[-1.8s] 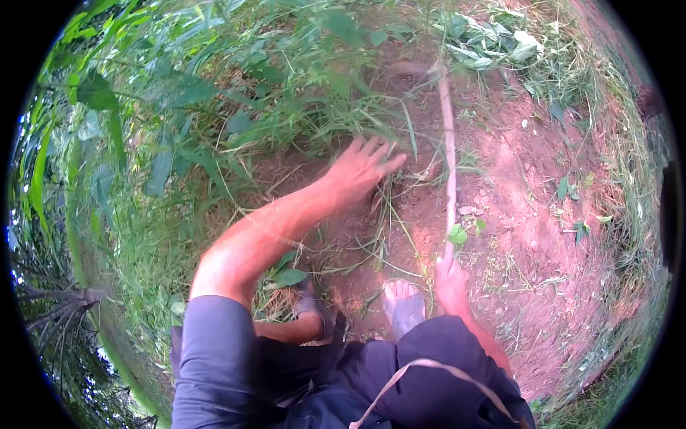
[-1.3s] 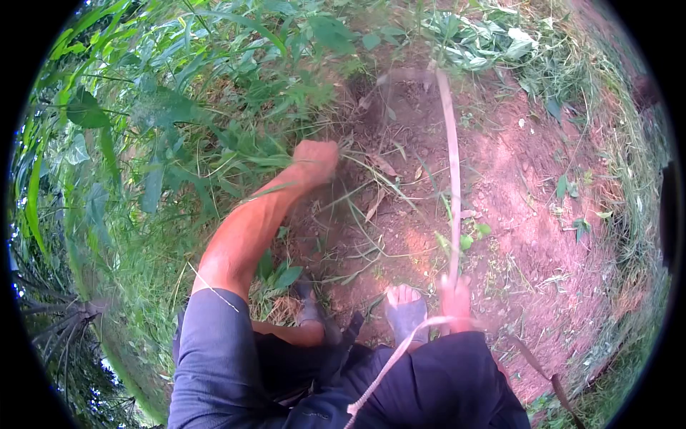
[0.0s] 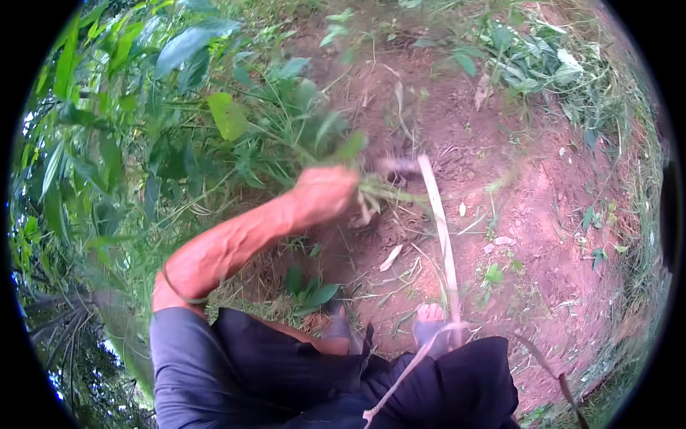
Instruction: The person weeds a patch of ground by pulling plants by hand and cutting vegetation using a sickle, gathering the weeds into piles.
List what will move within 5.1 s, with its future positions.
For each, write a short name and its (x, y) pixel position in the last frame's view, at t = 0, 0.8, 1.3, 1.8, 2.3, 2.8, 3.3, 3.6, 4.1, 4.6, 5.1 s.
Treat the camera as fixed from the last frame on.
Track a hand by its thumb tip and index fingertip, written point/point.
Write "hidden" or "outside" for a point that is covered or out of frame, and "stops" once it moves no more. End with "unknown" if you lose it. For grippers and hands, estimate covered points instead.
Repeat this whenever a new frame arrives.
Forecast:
sickle with long wooden handle: (444, 238) (426, 260) (370, 205) (357, 180) (359, 149) (433, 202) (411, 259) (381, 166) (339, 166) (266, 168) (373, 242)
bunch of long grass and weeds: (327, 172) (266, 226) (248, 137) (248, 187) (263, 193) (271, 211) (262, 264) (274, 311) hidden hidden hidden
bunch of leafy weeds and dry grass: hidden hidden hidden hidden hidden hidden hidden hidden (200, 174) (185, 204) (219, 256)
left hand: (344, 182)/(341, 178) (262, 242)/(264, 235) (253, 147)/(252, 126) (253, 191)/(251, 191) (270, 206)/(265, 204) (269, 224)/(263, 226) (250, 279)/(248, 276) (249, 338)/(244, 326) (272, 181)/(264, 151) (226, 215)/(220, 207) (234, 277)/(232, 277)
right hand: (449, 318)/(452, 319) (430, 306)/(437, 305) (410, 297)/(420, 292) (399, 261)/(411, 261) (392, 249)/(403, 248) (455, 315)/(460, 315) (449, 337)/(461, 333) (425, 282)/(436, 278) (386, 267)/(399, 258) (340, 240)/(352, 230) (440, 316)/(450, 308)

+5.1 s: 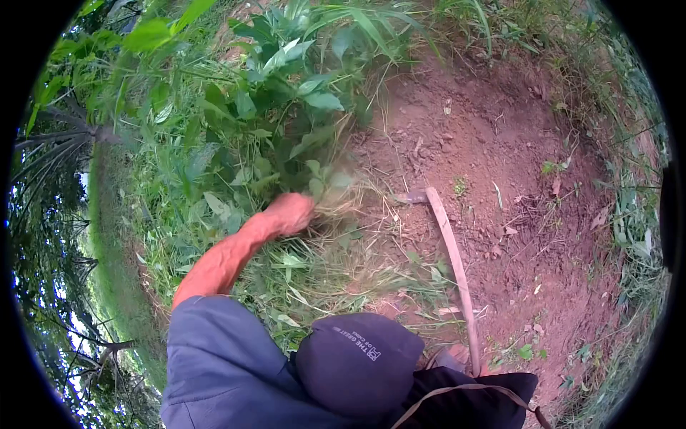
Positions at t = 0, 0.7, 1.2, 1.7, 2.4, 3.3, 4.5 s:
sickle with long wooden handle: (457, 266) (447, 220) (450, 258) (427, 150) (389, 154) (415, 168) (382, 182)
bunch of leafy weeds and dry grass: (311, 182) (324, 179) (278, 242) (228, 213) hidden hidden hidden
bunch of green weeds and straw: hidden hidden hidden hidden (280, 96) (286, 159) (286, 134)
left hand: (306, 213)/(302, 211) (340, 206)/(333, 191) (275, 268)/(277, 259) (273, 258)/(278, 241) (294, 113)/(289, 112) (291, 178)/(288, 181) (274, 151)/(271, 153)
right hand: (473, 362)/(482, 358) (459, 322)/(469, 318) (475, 360)/(485, 354) (439, 211)/(451, 211) (427, 235)/(438, 235) (449, 276)/(461, 273) (437, 268)/(447, 261)

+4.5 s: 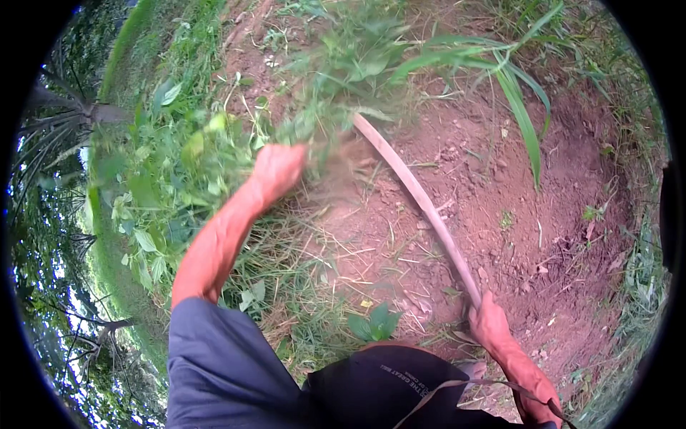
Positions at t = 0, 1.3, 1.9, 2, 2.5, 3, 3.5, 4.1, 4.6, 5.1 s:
sickle with long wooden handle: (423, 202) (393, 225) (383, 229) (403, 237) (432, 265) (393, 243) (374, 261) (369, 244) (439, 239) (504, 323)
bunch of green weeds and straw: (316, 134) (278, 290) (292, 237) (299, 248) (315, 277) (309, 305) (300, 325) (279, 325) (272, 294) hidden
left hand: (300, 154)/(296, 155) (269, 330)/(266, 319) (289, 236)/(278, 222) (288, 242)/(280, 236) (293, 286)/(288, 280) (286, 319)/(283, 308) (280, 353)/(274, 344) (286, 369)/(282, 365) (354, 305)/(333, 274) (356, 327)/(358, 318)
right hand: (471, 303)/(481, 296) (450, 309)/(461, 306) (441, 309)/(453, 305) (460, 322)/(471, 319) (494, 349)/(503, 344) (449, 335)/(459, 332) (444, 335)/(457, 330) (441, 325)/(451, 319) (496, 336)/(504, 334) (516, 400)/(525, 396)

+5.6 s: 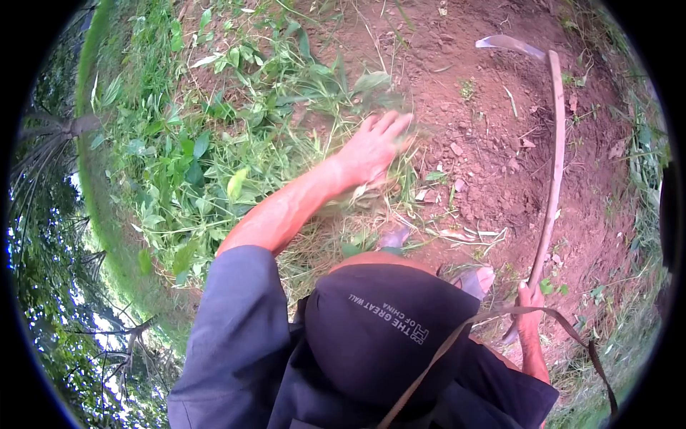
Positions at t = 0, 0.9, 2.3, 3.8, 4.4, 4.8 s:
sickle with long wooden handle: (557, 172) (426, 106) (334, 54) (362, 47) (255, 36) (325, 78)
clump of cut leafy weeds: (348, 118) (245, 289) (229, 277) hidden hidden hidden
small handful of weeds: hidden hidden hidden hidden (180, 123) (187, 141)
left hand: (396, 176)/(410, 135) (288, 339)/(286, 337) (301, 231)/(284, 216) (207, 185)/(198, 171) (217, 126)/(201, 98) (222, 146)/(220, 154)
right hand: (522, 284)/(522, 293) (468, 247)/(482, 249) (437, 148)/(449, 144) (474, 139)/(486, 135) (314, 58)/(335, 55) (419, 122)/(428, 108)

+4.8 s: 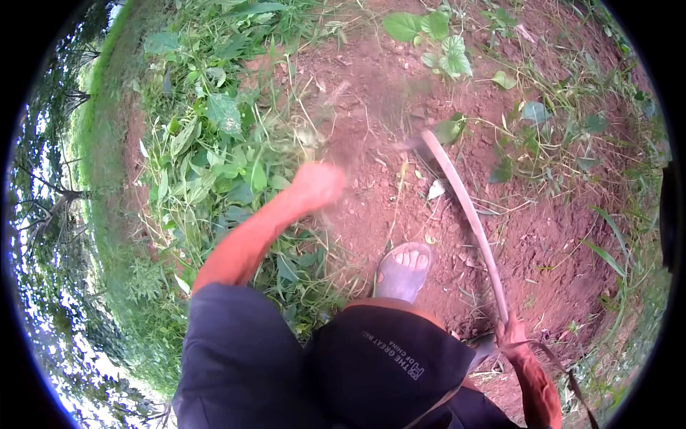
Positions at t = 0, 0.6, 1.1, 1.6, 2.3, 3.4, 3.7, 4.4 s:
sickle with long wooden handle: (474, 220) (430, 189) (411, 151) (394, 211) (385, 239) (483, 237) (478, 225) (478, 225)
small handful of weeds: (305, 145) (285, 145) (243, 173) (271, 148) (247, 225) (293, 178) (322, 132) (322, 132)
left hand: (340, 187)/(329, 189) (296, 173)/(293, 173) (233, 199)/(230, 191) (261, 177)/(269, 149) (241, 243)/(235, 243) (307, 209)/(317, 193) (356, 167)/(342, 134) (354, 134)/(336, 123)
right hand: (499, 319)/(507, 308) (476, 281)/(485, 280) (445, 248)/(455, 251) (458, 298)/(469, 293) (467, 303)/(479, 297) (500, 343)/(510, 343) (546, 262)/(562, 248) (562, 172)/(562, 165)

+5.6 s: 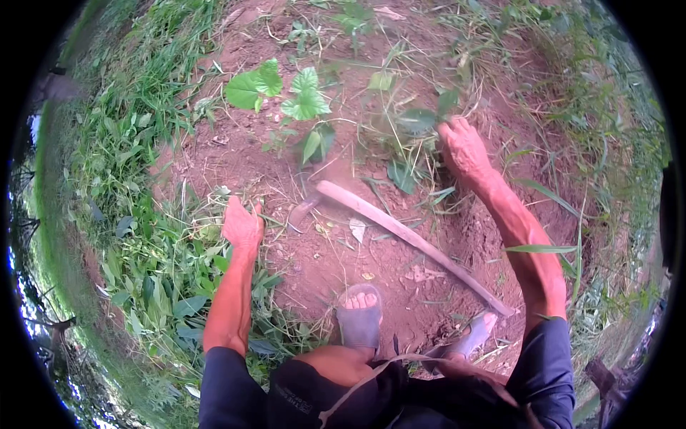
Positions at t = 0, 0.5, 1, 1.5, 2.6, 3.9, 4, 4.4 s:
bunch of broad-leaved weeds and stalks: (423, 129) (280, 159) (290, 125) (349, 41) (442, 61) (399, 68) (396, 75) (463, 113)
left hand: (259, 204)/(239, 204) (257, 208)/(238, 205) (259, 212)/(240, 206) (257, 214)/(239, 206) (253, 214)/(236, 208) (249, 213)/(238, 211) (248, 214)/(236, 211) (252, 210)/(235, 206)
right hand: (446, 138)/(444, 120) (284, 183)/(280, 169) (290, 144)/(306, 145) (368, 37)/(372, 33) (474, 74)/(479, 74) (414, 86)/(415, 53) (406, 85)/(409, 58) (484, 134)/(474, 126)

